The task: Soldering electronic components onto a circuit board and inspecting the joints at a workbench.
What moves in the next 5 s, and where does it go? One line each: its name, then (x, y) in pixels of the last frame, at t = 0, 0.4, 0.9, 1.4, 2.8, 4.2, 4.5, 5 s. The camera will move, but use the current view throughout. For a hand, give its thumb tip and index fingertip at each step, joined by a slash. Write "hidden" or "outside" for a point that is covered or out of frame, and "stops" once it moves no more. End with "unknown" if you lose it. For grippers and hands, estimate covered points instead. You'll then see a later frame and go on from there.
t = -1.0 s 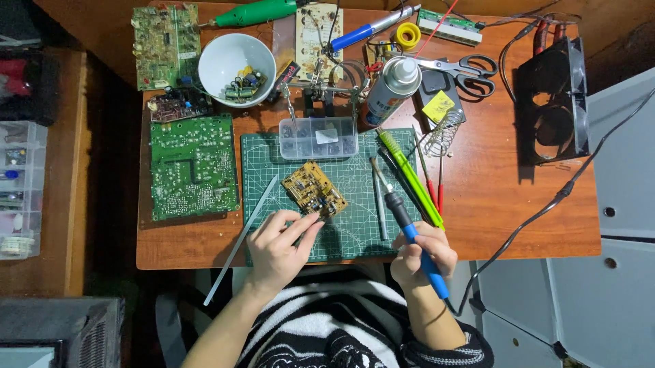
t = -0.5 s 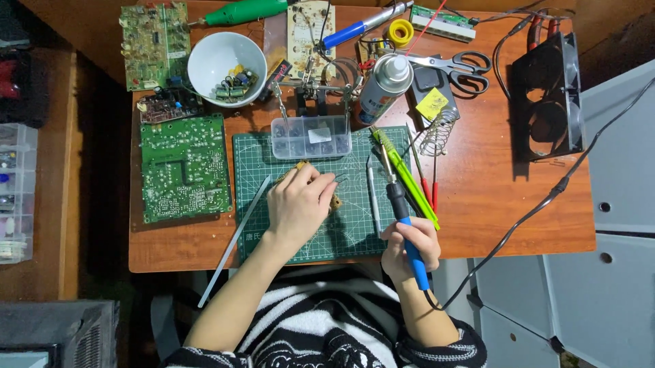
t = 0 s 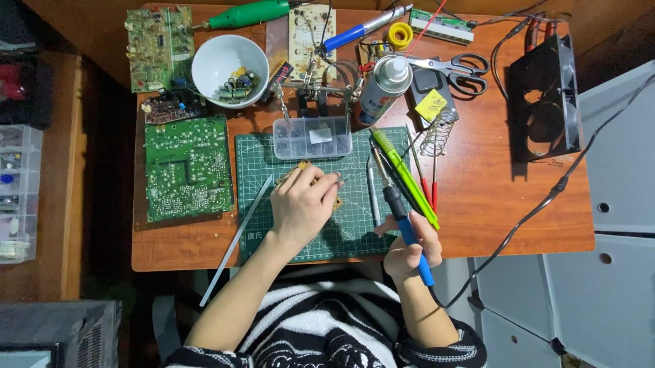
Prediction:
blue-handled soldering iron: (405, 227) (404, 225) (407, 239) (395, 240) (396, 251) (393, 262) (390, 262) (395, 260)
small black component with wire leads: (340, 181) (340, 179) (334, 197) (320, 227) (321, 226) (313, 220) stops
left hand: (336, 182)/(333, 184) (333, 182)/(332, 184) (324, 204)/(325, 200) (313, 233)/(316, 232) (313, 230)/(316, 230) (305, 224)/(307, 224) stops
right hand: (421, 253)/(409, 211) (422, 255)/(407, 202) (403, 242)/(398, 226) (379, 232)/(389, 216) (386, 246)/(389, 236) (381, 250)/(379, 249) (378, 251)/(376, 247) (387, 252)/(382, 246)

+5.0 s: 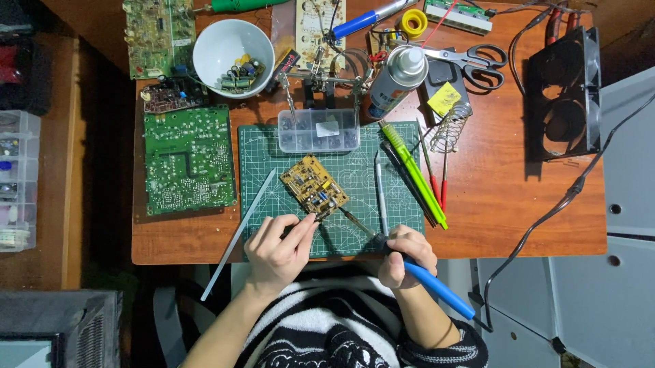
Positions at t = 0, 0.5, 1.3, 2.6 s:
blue-handled soldering iron: (403, 261) (393, 258) (391, 263) (386, 259)
small black component with wire leads: (320, 217) (292, 206) hidden hidden
left hand: (312, 221)/(313, 219) (290, 212)/(290, 202) (304, 219)/(310, 211) (302, 220)/(308, 216)
right hand: (395, 253)/(390, 246) (371, 246)/(383, 245) (370, 251)/(374, 248) (370, 244)/(373, 243)

